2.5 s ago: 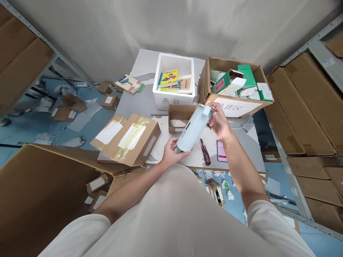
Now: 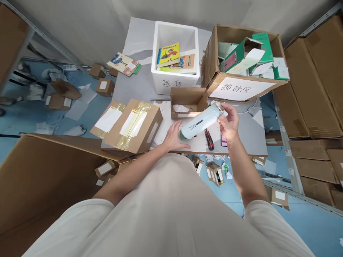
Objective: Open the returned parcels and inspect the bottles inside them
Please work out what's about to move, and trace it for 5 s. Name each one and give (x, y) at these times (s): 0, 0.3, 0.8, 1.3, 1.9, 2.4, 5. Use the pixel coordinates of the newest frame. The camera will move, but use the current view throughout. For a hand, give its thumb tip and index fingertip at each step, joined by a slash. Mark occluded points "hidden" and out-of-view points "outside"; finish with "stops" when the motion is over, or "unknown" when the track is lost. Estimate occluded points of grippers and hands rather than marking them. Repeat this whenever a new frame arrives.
light blue bottle: (200, 121) (198, 126) (188, 132) (188, 134) (186, 134) (192, 132) hidden
green bottle carton: hidden hidden (185, 134) (184, 134) (182, 135) (189, 135) (275, 63)
small opened cardboard box: (188, 103) (188, 103) (188, 103) (188, 103) (188, 103) (190, 101) (184, 124)
left hand: (189, 147)/(182, 123) (188, 142)/(186, 127) (187, 140)/(186, 129) (187, 142)/(185, 129) (187, 143)/(186, 127) (180, 114)/(179, 109) (175, 136)/(168, 122)

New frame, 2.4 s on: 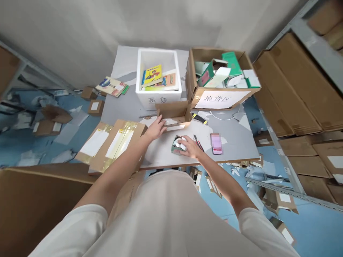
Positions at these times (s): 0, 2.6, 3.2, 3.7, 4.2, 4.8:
green bottle carton: (178, 147) (248, 72) stops
small opened cardboard box: (174, 116) (177, 135) (172, 139) (218, 191) (205, 189) (205, 189)
left hand: (167, 128)/(166, 123) (165, 150)/(157, 136) (157, 147)/(158, 144) (218, 177)/(215, 169) (227, 183)/(223, 175) (154, 146)/(151, 141)
right hand: (178, 151)/(178, 144) (181, 151)/(189, 139) (192, 157)/(195, 151) (230, 232)/(231, 230) (225, 247)/(228, 254) (201, 150)/(202, 146)

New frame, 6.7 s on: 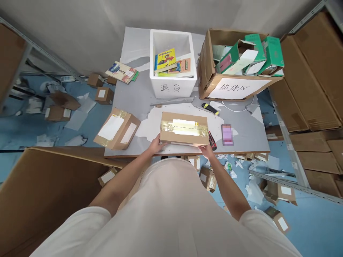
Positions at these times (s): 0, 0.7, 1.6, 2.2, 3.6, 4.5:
long yellow-taped cardboard parcel: (184, 129) (182, 130) (180, 128) stops
red and black utility knife: (212, 141) (212, 141) (212, 141) (212, 141) (212, 141) (207, 133)
left hand: (168, 143)/(165, 134) (157, 134)/(158, 132) (160, 124)/(157, 134) (161, 148)/(159, 138) (162, 150)/(161, 145) (158, 130)/(153, 138)
right hand: (197, 146)/(199, 139) (205, 137)/(203, 132) (200, 123)/(199, 131) (198, 144)/(200, 133) (192, 147)/(193, 138) (207, 139)/(210, 135)

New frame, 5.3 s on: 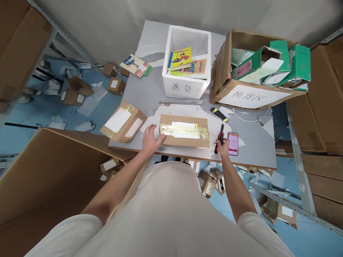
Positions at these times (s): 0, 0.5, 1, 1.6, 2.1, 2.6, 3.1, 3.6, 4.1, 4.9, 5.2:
long yellow-taped cardboard parcel: (184, 131) (184, 132) (183, 132) (184, 133) (184, 133) (185, 131) (184, 133) (183, 133) (183, 131) (185, 130) (183, 122)
red and black utility knife: (220, 138) (170, 130) (169, 132) (192, 136) (233, 141) (226, 141) (227, 141) (223, 140) (223, 148) (210, 150) (201, 128)
left hand: (165, 135)/(157, 126) (173, 146)/(175, 138) (173, 147)/(174, 140) (174, 148)/(174, 140) (174, 148)/(174, 139) (189, 147)/(180, 125) (188, 150)/(179, 126) (188, 149)/(178, 126) (189, 147)/(178, 125) (164, 117)/(165, 115) (168, 138)/(163, 137)
right hand: (219, 140)/(223, 138) (184, 134)/(173, 128) (186, 136)/(172, 131) (205, 136)/(191, 134) (238, 150)/(230, 139) (221, 145)/(219, 136) (222, 146)/(221, 137) (223, 147)/(218, 138) (221, 155)/(217, 145) (209, 145)/(209, 142) (201, 125)/(203, 125)

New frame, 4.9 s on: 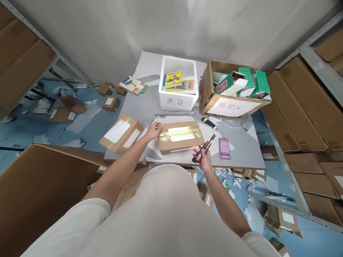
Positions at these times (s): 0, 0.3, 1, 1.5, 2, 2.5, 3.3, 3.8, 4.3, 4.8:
long yellow-taped cardboard parcel: (181, 136) (178, 129) (177, 130) (177, 135) (177, 135) (176, 134) (177, 134) (177, 134) (177, 135) (179, 141)
red and black utility knife: (204, 148) (197, 131) (190, 155) (205, 131) (207, 146) (206, 138) (205, 148) (211, 156) (201, 147) (205, 132)
left hand: (161, 126)/(161, 124) (165, 145)/(161, 144) (173, 113)/(172, 108) (160, 141)/(153, 135) (176, 149)/(171, 128) (176, 148)/(169, 126) (177, 148)/(170, 126) (177, 148)/(170, 127) (163, 149)/(156, 139) (162, 132)/(159, 137)
right hand: (203, 147)/(203, 146) (194, 130)/(196, 131) (191, 153)/(190, 152) (204, 133)/(204, 132) (206, 148)/(206, 139) (210, 145)/(206, 136) (203, 152)/(204, 142) (209, 161)/(212, 151) (194, 150)/(199, 149) (198, 135)/(203, 136)

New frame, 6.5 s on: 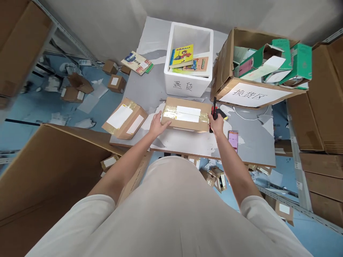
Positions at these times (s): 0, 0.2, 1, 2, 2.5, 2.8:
long yellow-taped cardboard parcel: (186, 115) (186, 116) (185, 123) (190, 127) stops
red and black utility knife: (214, 114) (212, 121) (177, 119) (225, 137) (223, 140) (220, 141)
left hand: (171, 123)/(164, 112) (172, 126)/(164, 116) (173, 136)/(176, 129) (176, 138)/(178, 131) (185, 141)/(184, 121) (186, 142)/(183, 117)
right hand: (209, 114)/(211, 117) (208, 120)/(210, 123) (189, 127)/(180, 120) (238, 144)/(221, 135) (223, 144)/(224, 135) (219, 145)/(220, 136)

